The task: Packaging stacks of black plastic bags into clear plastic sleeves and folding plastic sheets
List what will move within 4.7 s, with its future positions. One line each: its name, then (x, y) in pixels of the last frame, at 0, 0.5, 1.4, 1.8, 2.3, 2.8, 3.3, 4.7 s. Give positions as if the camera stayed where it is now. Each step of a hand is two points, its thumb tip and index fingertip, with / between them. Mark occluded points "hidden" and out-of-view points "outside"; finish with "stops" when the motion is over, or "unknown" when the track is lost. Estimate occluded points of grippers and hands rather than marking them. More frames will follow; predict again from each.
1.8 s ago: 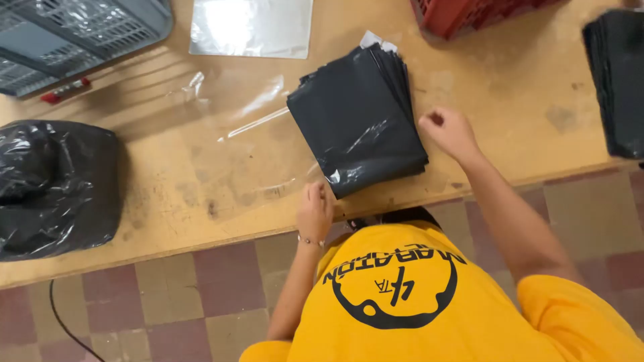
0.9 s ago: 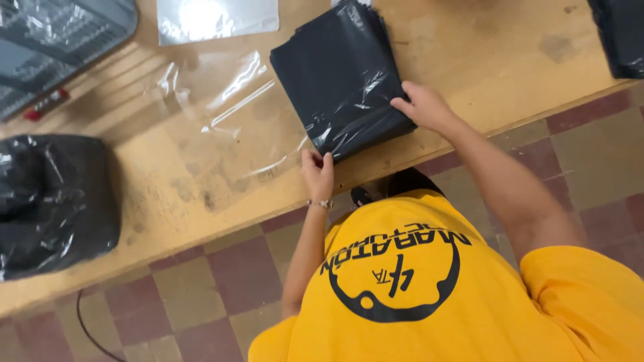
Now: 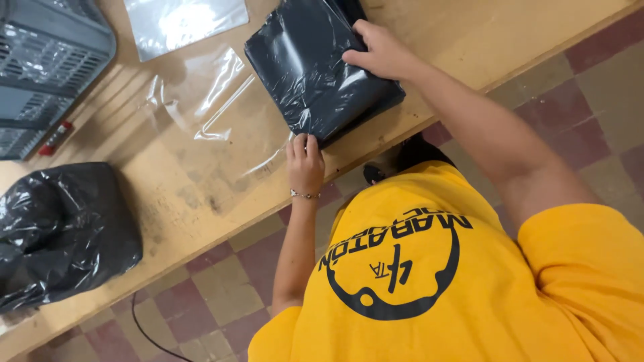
stack of folded black plastic bags: (317, 68) (324, 68) (319, 62) (324, 60) (324, 61) (323, 64) (328, 63) (332, 101)
left hand: (310, 145)/(313, 138) (319, 144)/(323, 136) (290, 125)/(288, 131) (315, 133)/(302, 129) (310, 139)/(307, 149) (306, 139)/(307, 147) (321, 144)/(310, 135) (285, 169)/(271, 159)
right hand: (345, 55)/(354, 46) (369, 62)/(389, 59) (360, 74)/(381, 75) (381, 73)/(392, 72) (366, 66)/(390, 71) (357, 69)/(374, 62) (343, 51)/(369, 52) (358, 91)/(372, 71)

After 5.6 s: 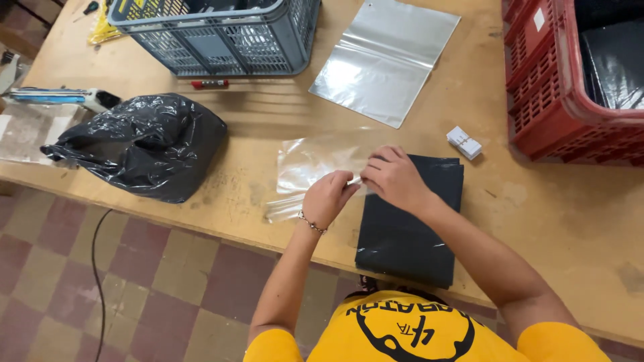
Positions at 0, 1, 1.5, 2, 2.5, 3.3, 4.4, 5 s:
clear plastic sleeve: (324, 173) (346, 187) (340, 181) (353, 201) (356, 200) (363, 193) (427, 68) (408, 152)
left hand: (357, 187)/(351, 177) (362, 220)/(348, 202) (343, 196)/(338, 195) (359, 229)/(353, 223) (351, 244)/(353, 239) (317, 216)/(312, 217) (355, 87)/(359, 77) (369, 168)/(367, 168)
right hand: (362, 180)/(368, 175) (358, 201)/(370, 202) (350, 191)/(364, 192) (370, 222)/(377, 221) (368, 237)/(375, 237) (418, 211)/(427, 214) (495, 67)/(497, 70) (458, 170)/(454, 168)

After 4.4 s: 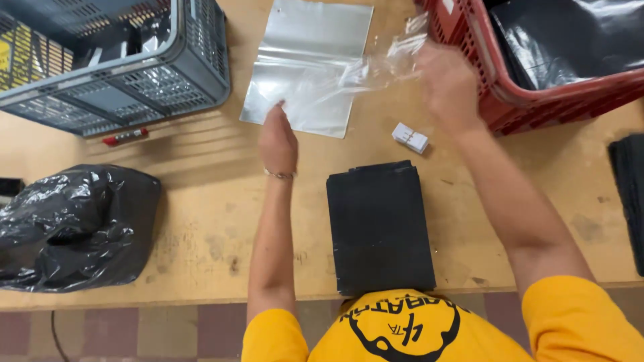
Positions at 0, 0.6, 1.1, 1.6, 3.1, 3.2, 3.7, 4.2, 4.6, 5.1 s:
clear plastic sleeve: (352, 72) (359, 151) (351, 161) (349, 155) (366, 168) (362, 168) (357, 159) (352, 157) (356, 165) (355, 150)
left hand: (283, 116)/(284, 104) (324, 182)/(322, 182) (329, 191)/(330, 193) (319, 183)/(323, 197) (326, 211)/(322, 217) (318, 211)/(318, 214) (317, 206)/(316, 205) (324, 216)/(321, 200) (322, 217)/(324, 206) (316, 205)/(321, 201)
right hand: (420, 69)/(422, 70) (411, 163)/(406, 162) (403, 174)/(395, 178) (419, 169)/(416, 180) (417, 169)/(418, 176) (413, 170)/(417, 176) (395, 172)/(387, 174) (397, 179)/(390, 158) (401, 185)/(396, 191) (406, 166)/(408, 165)

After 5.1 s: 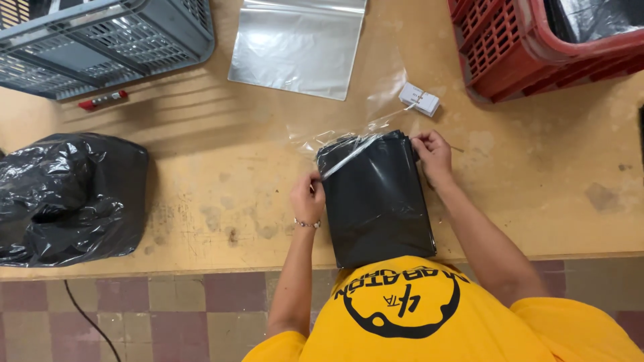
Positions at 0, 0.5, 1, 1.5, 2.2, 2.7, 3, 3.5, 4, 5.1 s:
stack of folded black plastic bags: (375, 201) (380, 199) (381, 202) (381, 202) (376, 202) (372, 196) (352, 188) (211, 154) (253, 158) (252, 156)
clear plastic sleeve: (357, 121) (363, 117) (371, 124) (370, 132) (371, 149) (369, 157) (353, 184) (202, 157) (265, 175) (263, 172)
bundle of white labels: (419, 100) (419, 100) (419, 100) (419, 100) (419, 100) (419, 100) (419, 100) (419, 100) (410, 99) (390, 157)
left hand: (315, 182)/(321, 178) (346, 165)/(338, 169) (383, 167)/(372, 171) (372, 175)/(366, 179) (318, 209)/(322, 203) (322, 224)/(321, 224) (244, 207)/(270, 234) (88, 259)/(134, 268) (270, 271)/(269, 269) (386, 160)/(384, 157)
right hand: (413, 139)/(415, 137) (419, 146)/(417, 135) (408, 156)/(422, 155) (414, 151)/(432, 168) (427, 179)/(420, 167) (427, 206)/(416, 203) (444, 175)/(445, 181) (315, 118)/(317, 138) (401, 119)/(415, 92) (387, 160)/(401, 149)

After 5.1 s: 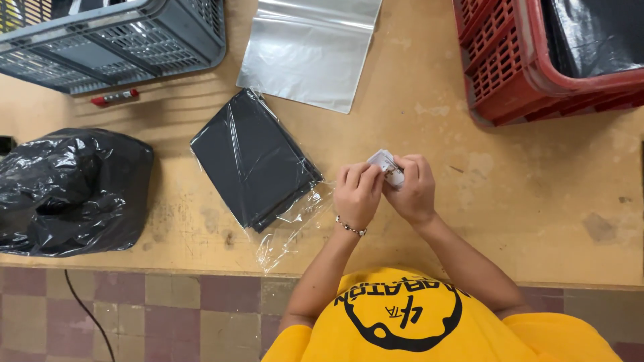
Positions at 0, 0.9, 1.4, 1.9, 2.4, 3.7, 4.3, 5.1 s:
stack of folded black plastic bags: (256, 161) (256, 161) (256, 161) (256, 161) (269, 156) (100, 210) outside outside
clear plastic sleeve: (265, 176) (265, 176) (256, 171) (247, 178) (270, 174) (75, 222) outside (67, 0)
bundle of white labels: (386, 168) (428, 153) stops
single white label: hidden (363, 217) (339, 239) (255, 171) (245, 155) hidden hidden outside
left hand: (381, 170)/(379, 168) (348, 221)/(344, 220) (272, 241)/(270, 233) (278, 250)/(281, 242) (287, 258)/(290, 257) (7, 288)/(24, 286) outside (9, 123)/(14, 120)
right hand: (383, 170)/(397, 160) (382, 187)/(392, 167) (345, 244)/(346, 239) (247, 178)/(252, 168) (336, 223)/(340, 203) unknown

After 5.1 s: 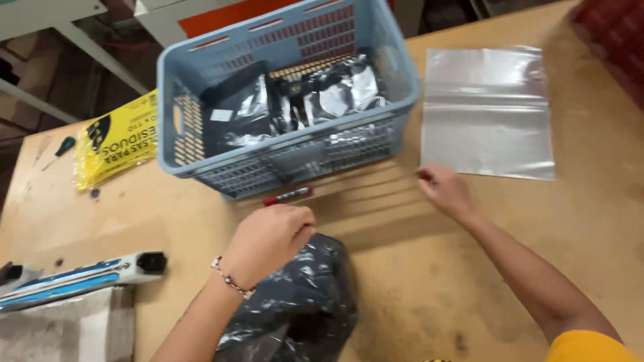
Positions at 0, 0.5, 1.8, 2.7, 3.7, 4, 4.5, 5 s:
stack of clear plastic sleeves: (486, 111) (484, 108) (496, 161) (495, 161) (492, 163) stops
left hand: (310, 228)/(306, 225) (443, 193)/(429, 172) (433, 117)/(427, 112) (425, 112)/(421, 103) (425, 112)/(424, 110) (425, 112)/(425, 107) (424, 116)/(424, 104) (421, 116)/(417, 107)
right hand: (418, 177)/(417, 170) (531, 162)/(572, 156) (521, 155)/(532, 136) (517, 154)/(527, 137) (516, 157)/(525, 141) (464, 120)/(466, 101) (426, 108)/(425, 105) (429, 109)/(428, 108)

